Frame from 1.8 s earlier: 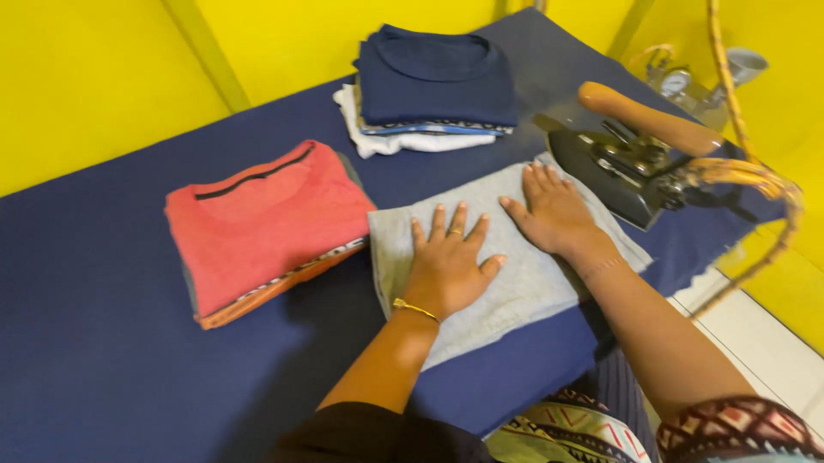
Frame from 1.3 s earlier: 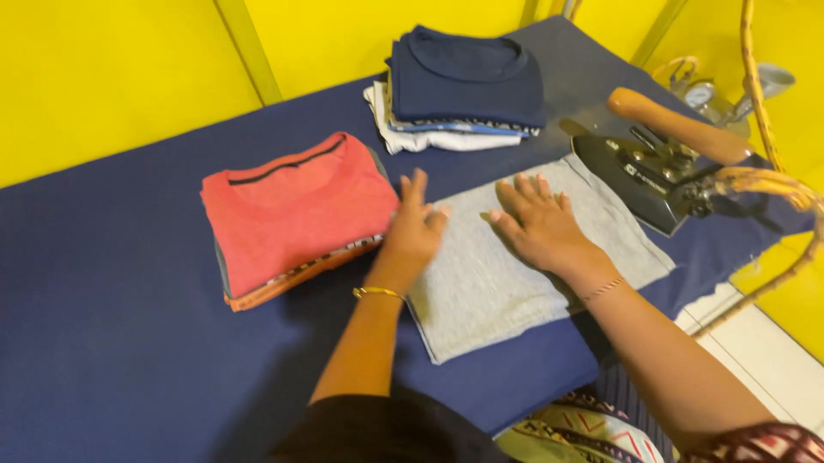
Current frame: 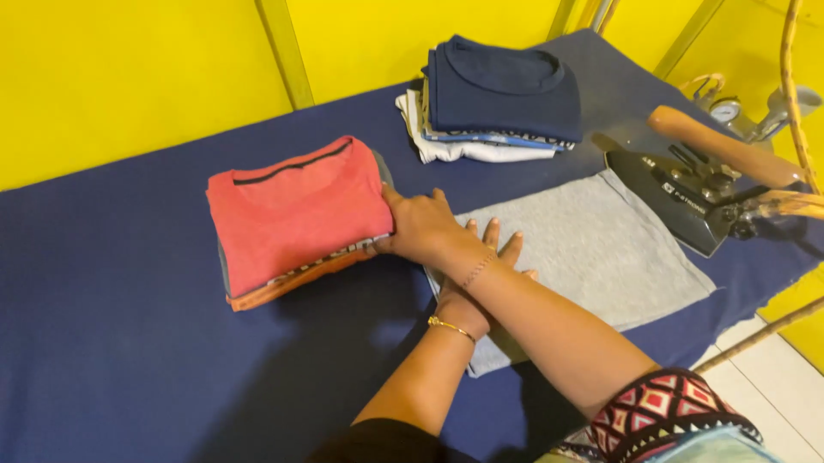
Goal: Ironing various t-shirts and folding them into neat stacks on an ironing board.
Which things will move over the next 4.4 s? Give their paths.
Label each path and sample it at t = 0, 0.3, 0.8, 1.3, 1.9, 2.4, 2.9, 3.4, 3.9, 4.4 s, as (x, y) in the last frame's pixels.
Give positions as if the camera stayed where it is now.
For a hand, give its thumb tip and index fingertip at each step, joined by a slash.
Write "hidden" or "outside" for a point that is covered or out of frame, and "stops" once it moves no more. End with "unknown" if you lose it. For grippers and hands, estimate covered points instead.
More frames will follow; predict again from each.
black steam iron with wooden handle: (691, 181) (691, 181) (691, 181) (691, 181) (691, 181) (682, 177) (716, 174) (657, 231) (669, 247) (672, 254)
left hand: (526, 255)/(507, 226) (485, 259)/(475, 223) (495, 256)/(474, 224) (556, 279)/(539, 240) (609, 305)/(599, 268) (606, 307)/(601, 267) (613, 259)/(592, 232) (580, 260)/(556, 221) stops
right hand: (372, 246)/(383, 188) (445, 210)/(456, 182) (514, 247)/(527, 216) (582, 259)/(603, 228) (733, 167)/(732, 154) (646, 111)/(687, 124) (732, 96)/(749, 133) (615, 160)/(663, 167) (631, 177)/(681, 184) (638, 186)/(683, 191)

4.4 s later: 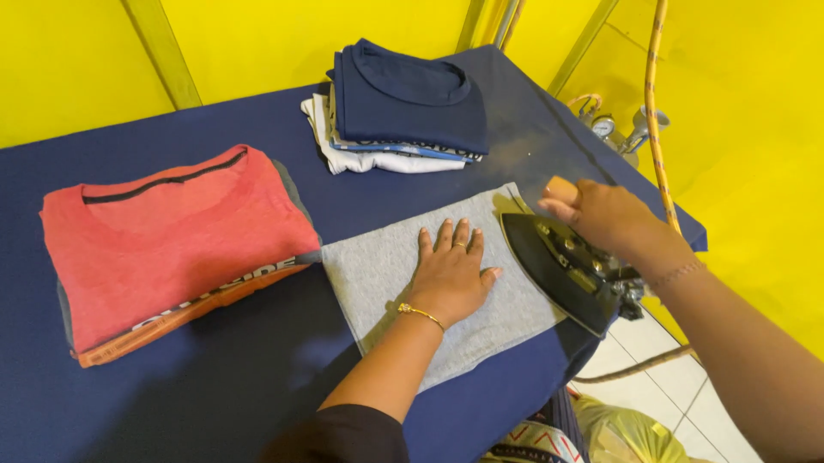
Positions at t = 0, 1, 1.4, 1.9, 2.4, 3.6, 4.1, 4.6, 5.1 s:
black steam iron with wooden handle: (574, 260) (557, 250) (532, 218) (544, 261) (524, 249) (456, 249) (477, 326) (453, 331) (416, 270)
left hand: (497, 270)/(476, 236) (495, 173)/(497, 172) (466, 250)/(446, 217) (457, 249)/(441, 215) (445, 287)/(419, 245) (374, 268)/(359, 226) (358, 237)/(335, 194) (351, 177)/(317, 125) (340, 182)/(304, 137)
right hand: (544, 198)/(580, 202) (527, 198)/(561, 196) (499, 156)/(538, 163) (507, 209)/(543, 207) (483, 199)/(518, 195) (402, 198)/(437, 188) (415, 320)/(447, 288) (381, 315)/(427, 284) (350, 230)/(387, 217)

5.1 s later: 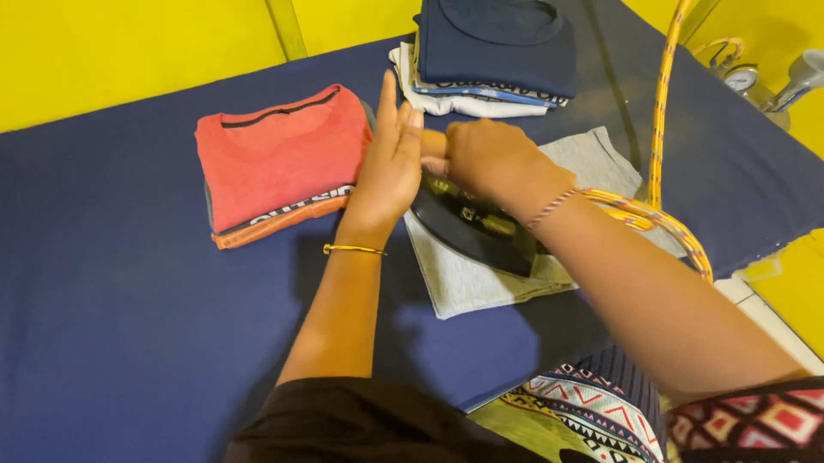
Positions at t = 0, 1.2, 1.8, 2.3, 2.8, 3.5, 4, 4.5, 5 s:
light grey t-shirt: (530, 221) (530, 221) (530, 221) (530, 221) (527, 227) (570, 226) (534, 226) (535, 230) (528, 233)
black steam iron with wooden handle: (482, 208) (616, 201) (673, 143) (686, 127) stops
left hand: (416, 112)/(389, 74) (548, 223)/(527, 183) (547, 226)/(527, 185) (546, 227)/(526, 185) (562, 234)/(530, 188) (595, 231)/(571, 187) (501, 179)/(459, 142) (499, 175)/(489, 145) (510, 158)/(491, 157)
right hand: (423, 165)/(459, 157) (585, 145)/(637, 144) (664, 77)/(693, 96) (673, 85)/(657, 71) (625, 222)/(643, 215) (690, 206)/(700, 183) (515, 275)/(497, 252) (520, 280)/(502, 265) (547, 262)/(543, 231)

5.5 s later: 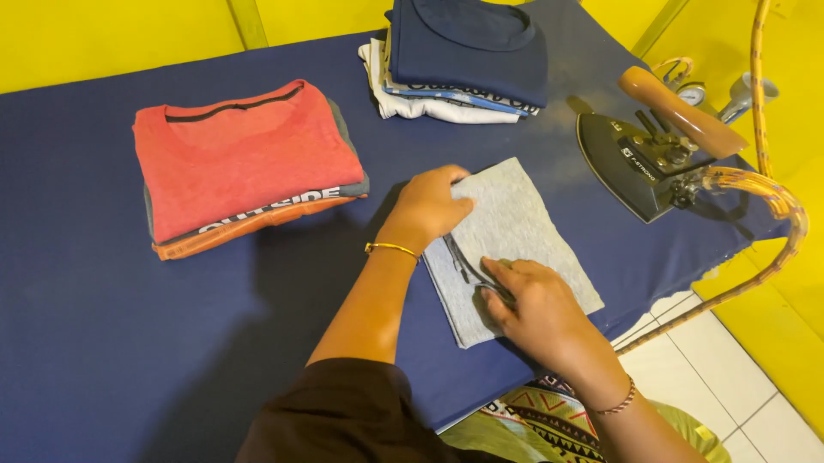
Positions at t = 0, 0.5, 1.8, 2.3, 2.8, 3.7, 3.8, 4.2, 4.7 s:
light grey t-shirt: (507, 250) (503, 251) (511, 243) (538, 227) (541, 226) (542, 232) stops
left hand: (470, 202)/(469, 180) (438, 189)/(441, 155) (483, 198)/(469, 173) (459, 179)/(462, 172) (448, 175)/(456, 172) (540, 221)/(514, 181) (540, 222)/(513, 183) (544, 219)/(512, 185) (548, 222)/(522, 184)
right hand: (485, 296)/(484, 266) (458, 309)/(456, 266) (559, 225)/(558, 214) (528, 232)/(537, 209) (506, 229)/(525, 205) (542, 160)/(538, 142) (528, 148)/(531, 134) (520, 152)/(523, 154) (523, 148)/(531, 151)

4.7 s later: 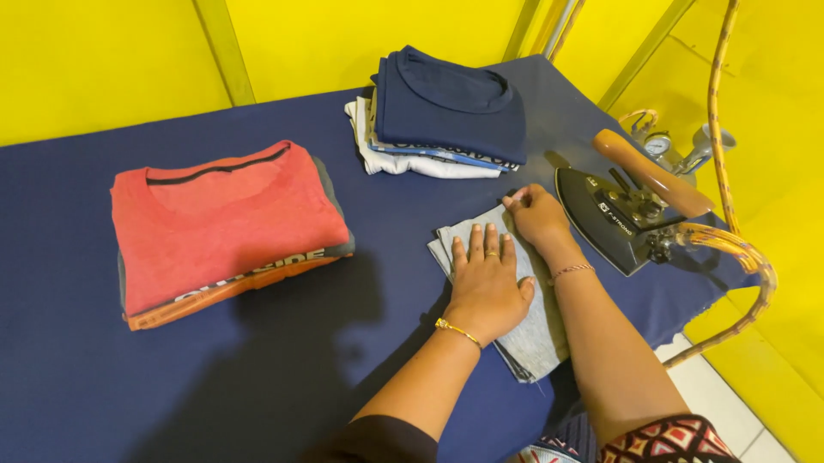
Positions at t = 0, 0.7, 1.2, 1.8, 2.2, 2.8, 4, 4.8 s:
black steam iron with wooden handle: (626, 203) (626, 203) (626, 203) (626, 203) (626, 203) (626, 203) (626, 203) (628, 237)
left hand: (531, 279)/(505, 240) (532, 284)/(506, 243) (531, 287)/(505, 250) (460, 235)/(455, 236) (445, 234)/(448, 232) (551, 301)/(538, 268) (573, 325)/(566, 280) (520, 270)/(501, 227)
right hand: (505, 201)/(513, 203) (515, 202)/(514, 202) (491, 214)/(501, 207) (465, 254)/(474, 230) (490, 286)/(491, 256) (599, 318)/(600, 301) (666, 167)/(672, 151) (629, 179)/(667, 198)

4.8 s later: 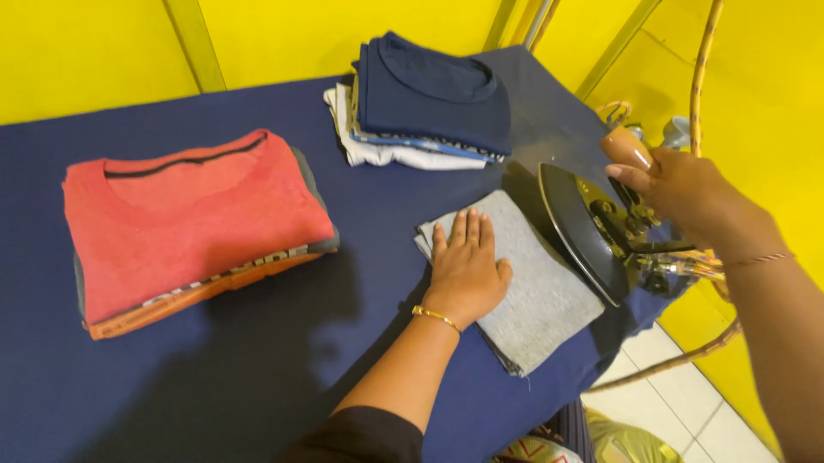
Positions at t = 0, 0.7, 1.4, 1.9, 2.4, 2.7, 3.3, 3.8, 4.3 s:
black steam iron with wooden handle: (610, 225) (562, 229) (567, 248) (582, 264) (580, 258) (577, 256) (544, 220) (536, 284) (517, 324)
left hand: (505, 260)/(485, 217) (490, 261)/(473, 224) (485, 260)/(469, 214) (501, 187)/(484, 181) (502, 187)/(509, 194) (490, 188)/(500, 185) (455, 229)/(447, 208) (427, 217)/(427, 197) (405, 204)/(398, 178)
right hand: (612, 167)/(647, 185) (550, 180)/(582, 178) (564, 201)/(591, 198) (579, 217)/(603, 217) (576, 213)/(600, 212) (571, 211)/(598, 209) (535, 173)/(563, 172) (519, 239)/(546, 233) (502, 292)/(529, 277)

